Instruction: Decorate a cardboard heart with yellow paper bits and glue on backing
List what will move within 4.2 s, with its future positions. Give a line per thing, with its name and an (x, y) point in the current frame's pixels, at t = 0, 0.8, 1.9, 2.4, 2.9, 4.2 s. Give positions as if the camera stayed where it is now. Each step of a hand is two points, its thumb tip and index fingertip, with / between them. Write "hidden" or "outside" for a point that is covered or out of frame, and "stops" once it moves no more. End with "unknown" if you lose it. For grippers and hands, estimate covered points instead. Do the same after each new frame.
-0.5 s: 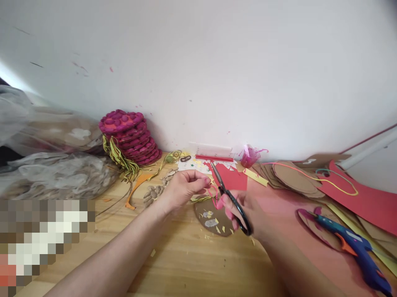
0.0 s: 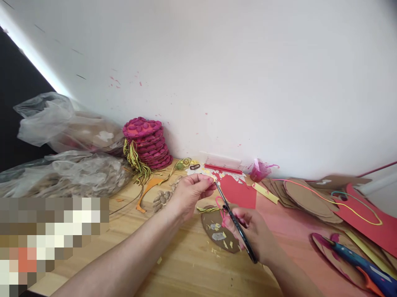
black-handled scissors: (233, 217) (232, 216) (233, 216) (233, 216) (234, 216) (242, 218)
right hand: (221, 219)/(228, 230) (219, 218)/(228, 229) (221, 217)/(230, 232) (221, 218)/(230, 233) (221, 217)/(229, 233) (231, 223)/(239, 233)

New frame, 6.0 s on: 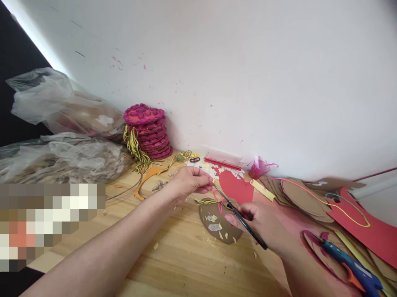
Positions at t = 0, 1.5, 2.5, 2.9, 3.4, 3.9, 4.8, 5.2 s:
black-handled scissors: (237, 213) (245, 197) (243, 197) (242, 198) (247, 196) (245, 197) (252, 198) (252, 200)
small yellow paper piece with pink string: (212, 181) (229, 199) (227, 197) (226, 197) (229, 197) (228, 203) stops
left hand: (218, 179)/(212, 181) (232, 203)/(228, 202) (232, 200)/(225, 198) (232, 200)/(225, 198) (235, 200)/(228, 199) (230, 207)/(226, 204) (231, 199)/(226, 205) (231, 200)/(228, 206)
right hand: (227, 218)/(245, 227) (231, 199)/(232, 203) (228, 203)/(230, 204) (227, 205)/(228, 203) (232, 198)/(231, 202) (231, 201)/(230, 204) (233, 202)/(233, 199) (232, 204)/(234, 202)

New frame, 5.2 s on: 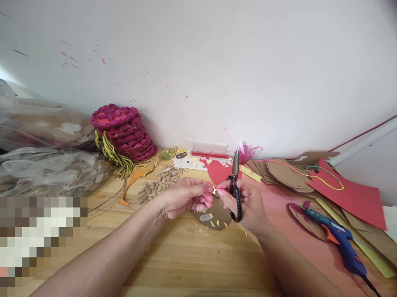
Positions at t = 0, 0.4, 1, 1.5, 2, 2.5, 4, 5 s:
black-handled scissors: (235, 185) (238, 185) (236, 188) (236, 190) (239, 187) (237, 182) (234, 182) (221, 196)
small yellow paper piece with pink string: (215, 190) (214, 190) (215, 192) (215, 192) (215, 190) (215, 185) (215, 185) (198, 163)
left hand: (215, 189)/(214, 195) (214, 187)/(212, 194) (215, 190)/(214, 195) (215, 192)/(215, 195) (216, 189)/(214, 194) (209, 186)/(213, 184) (216, 183)/(213, 187) (198, 162)/(196, 166)
right hand: (217, 192)/(219, 191) (219, 193)/(220, 188) (217, 198)/(219, 193) (218, 200)/(218, 191) (220, 194)/(221, 192) (221, 189)/(222, 191) (218, 187)/(220, 189) (212, 205)/(220, 208)

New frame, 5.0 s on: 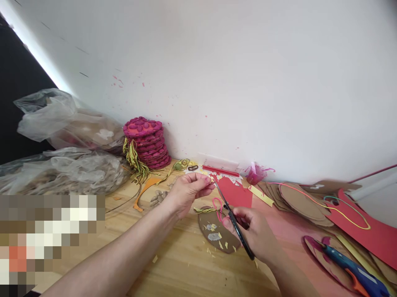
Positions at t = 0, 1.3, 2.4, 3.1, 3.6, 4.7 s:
black-handled scissors: (232, 216) (229, 214) (229, 214) (230, 216) (230, 215) (237, 204)
right hand: (222, 224)/(230, 228) (222, 220)/(229, 227) (222, 219)/(230, 229) (223, 220)/(226, 228) (224, 219)/(228, 229) (229, 206)/(240, 217)

